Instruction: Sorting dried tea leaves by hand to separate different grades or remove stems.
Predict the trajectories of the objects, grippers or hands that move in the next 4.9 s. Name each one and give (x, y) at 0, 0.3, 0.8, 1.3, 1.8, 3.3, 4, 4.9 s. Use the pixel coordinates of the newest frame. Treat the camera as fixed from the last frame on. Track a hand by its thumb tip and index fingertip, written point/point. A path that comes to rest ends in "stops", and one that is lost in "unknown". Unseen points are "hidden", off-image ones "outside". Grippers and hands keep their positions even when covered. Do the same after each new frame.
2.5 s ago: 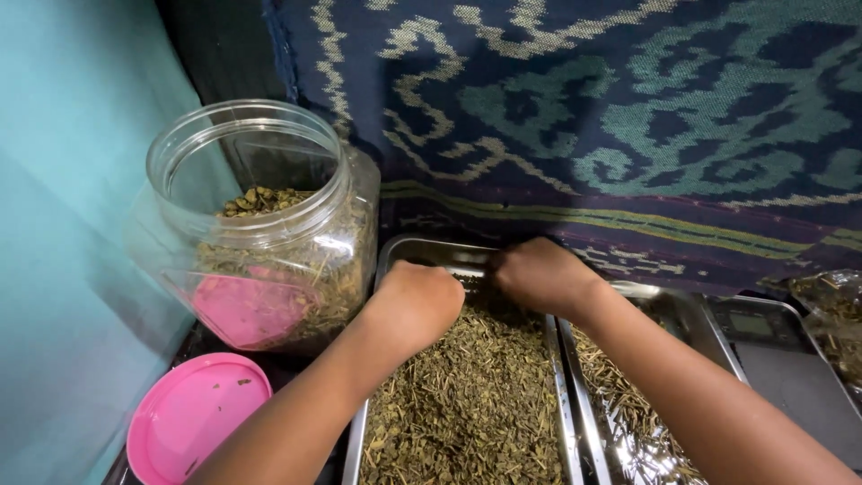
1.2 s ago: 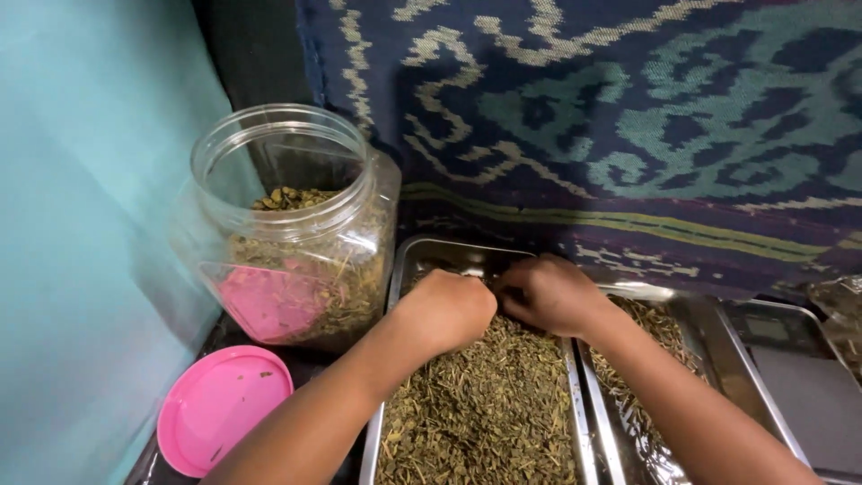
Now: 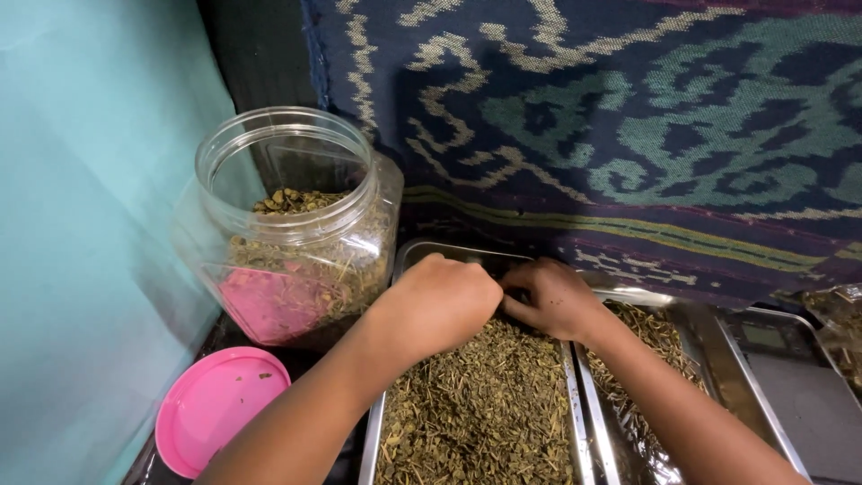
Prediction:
left hand: (467, 293)/(457, 320) (476, 343)/(458, 351) (483, 306)/(475, 331) (518, 269)/(506, 273) (394, 185)/(389, 182) (440, 174)/(415, 192) (498, 372)/(472, 363) (482, 344)/(477, 350)
right hand: (504, 296)/(506, 297) (502, 300)/(502, 300) (509, 298)/(508, 297) (511, 304)/(532, 304) (505, 299)/(502, 294) stops

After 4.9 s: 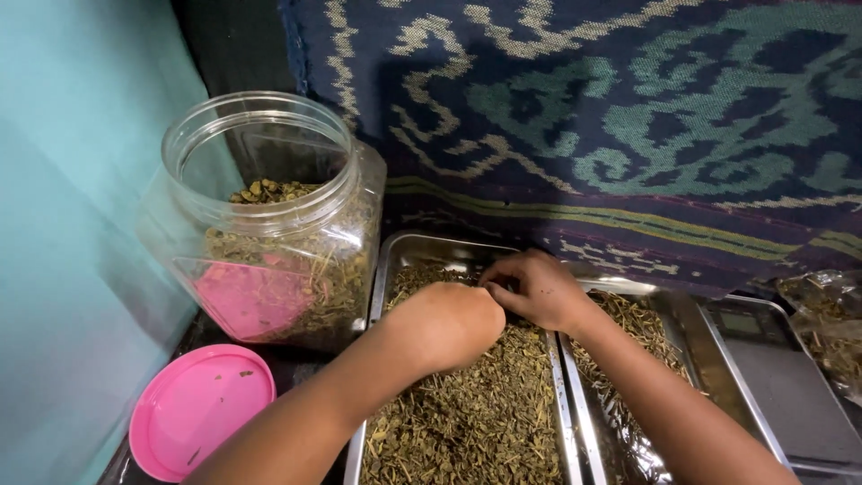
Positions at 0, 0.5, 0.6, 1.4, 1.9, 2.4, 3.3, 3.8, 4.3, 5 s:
thin dried tea stem: hidden hidden hidden hidden hidden (496, 289) (573, 307) hidden hidden hidden
left hand: (469, 337)/(464, 343) (479, 281)/(475, 308) (476, 265)/(475, 287) (462, 287)/(468, 308) (448, 279)/(463, 306) (440, 284)/(463, 307) (450, 308)/(450, 315) (451, 318)/(448, 326) (494, 308)/(480, 304) (512, 334)/(484, 319)
right hand: (496, 291)/(492, 289) (500, 288)/(503, 289) (498, 287)/(509, 293) (479, 302)/(478, 286) (497, 293)/(493, 285) (500, 286)/(490, 300) (581, 320)/(578, 323) (605, 345)/(600, 325) (541, 374)/(536, 362) (540, 349)/(535, 342)

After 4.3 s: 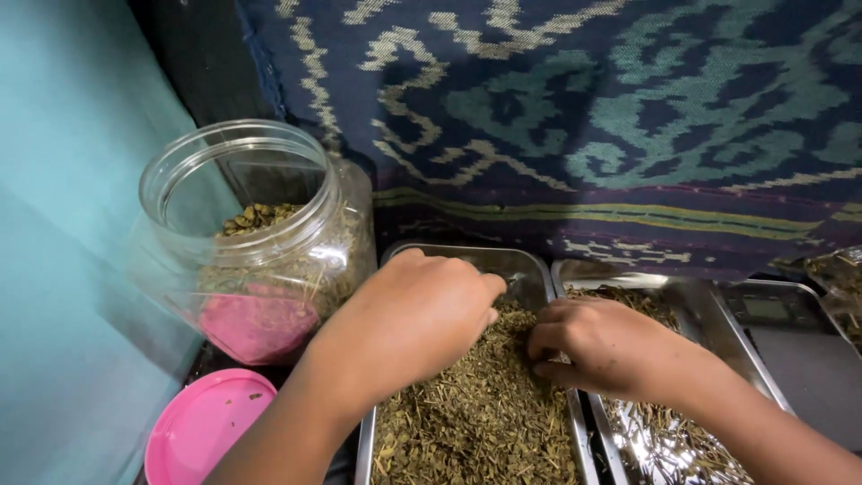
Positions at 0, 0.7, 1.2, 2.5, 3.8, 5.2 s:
left hand: (484, 316)/(471, 313) (505, 341)/(476, 328) (518, 294)/(507, 306) (511, 307)/(508, 312) (456, 312)/(446, 322) (512, 264)/(534, 237)
right hand: (545, 377)/(539, 364) (541, 352)/(536, 344) (547, 334)/(545, 324) (463, 354)/(445, 313) (527, 317)/(516, 317) (462, 375)/(448, 355)

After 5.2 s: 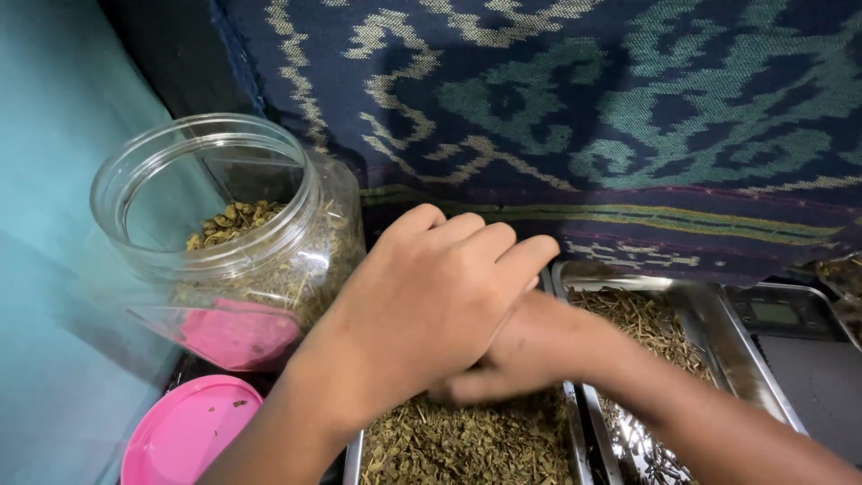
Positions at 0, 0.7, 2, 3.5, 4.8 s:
left hand: (511, 276)/(535, 245) (510, 268)/(505, 265) (444, 317)/(431, 324) (232, 133)/(219, 130) (205, 121)/(173, 175)
right hand: (457, 386)/(443, 363) (446, 370)/(413, 344) (468, 354)/(459, 328) (453, 368)/(449, 355) (442, 314)/(440, 304)

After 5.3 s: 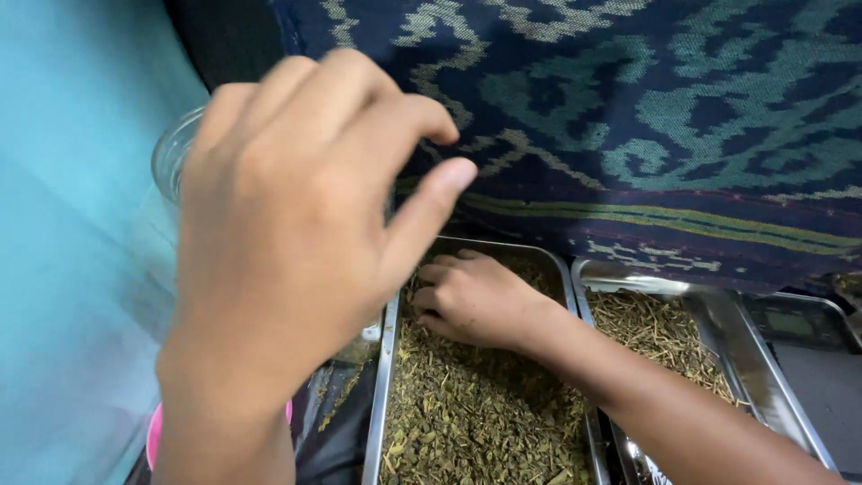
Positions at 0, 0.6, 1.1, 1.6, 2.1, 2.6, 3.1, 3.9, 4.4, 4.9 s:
pinch of dried tea leaves: hidden hidden hidden hidden hidden hidden hidden (215, 59) (278, 155) hidden
left hand: (456, 164)/(440, 142) (504, 237)/(492, 207) (515, 257)/(497, 225) (466, 288)/(453, 300) (515, 378)/(493, 353) (509, 316)/(493, 325) (522, 300)/(519, 311) (291, 95)/(291, 98) (246, 107)/(248, 124) (513, 220)/(500, 194)
right hand: (431, 318)/(434, 303) (491, 348)/(471, 307) (511, 345)/(475, 317) (552, 322)/(511, 307) (554, 314)/(533, 304) (544, 319)/(528, 307) (526, 333)/(527, 329) (499, 366)/(490, 350) (513, 369)/(501, 359) (546, 363)/(549, 367)

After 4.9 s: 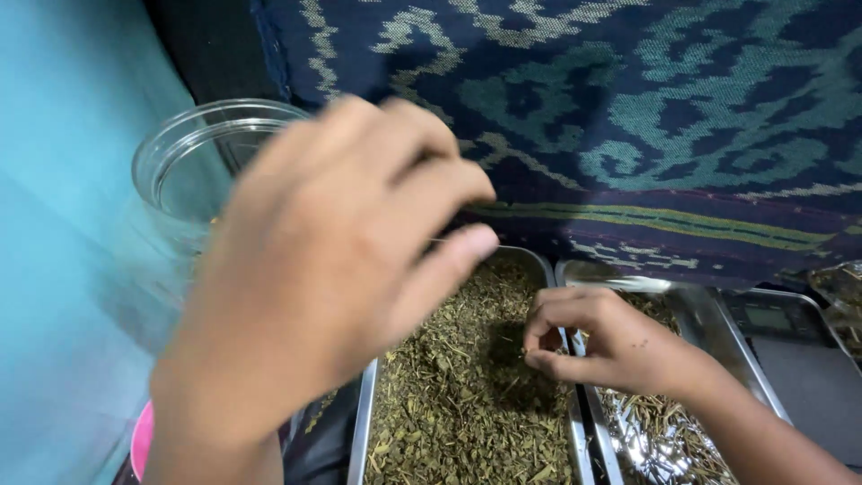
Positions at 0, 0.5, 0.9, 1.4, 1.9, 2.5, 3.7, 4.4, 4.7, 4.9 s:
left hand: (486, 217)/(473, 192) (505, 299)/(483, 276) (498, 301)/(477, 277) (492, 308)/(473, 286) (484, 315)/(455, 294) (486, 321)/(460, 301) (474, 322)/(457, 303) (462, 305)/(457, 305) (488, 298)/(472, 300) (493, 301)/(471, 306)
right hand: (533, 359)/(536, 363) (597, 362)/(591, 367) (530, 389)/(516, 367) (518, 395)/(510, 381) (588, 371)/(583, 363) (540, 396)/(534, 389) (507, 307)/(493, 302) (474, 329)/(461, 318) (507, 318)/(501, 319) (510, 319)/(506, 320)

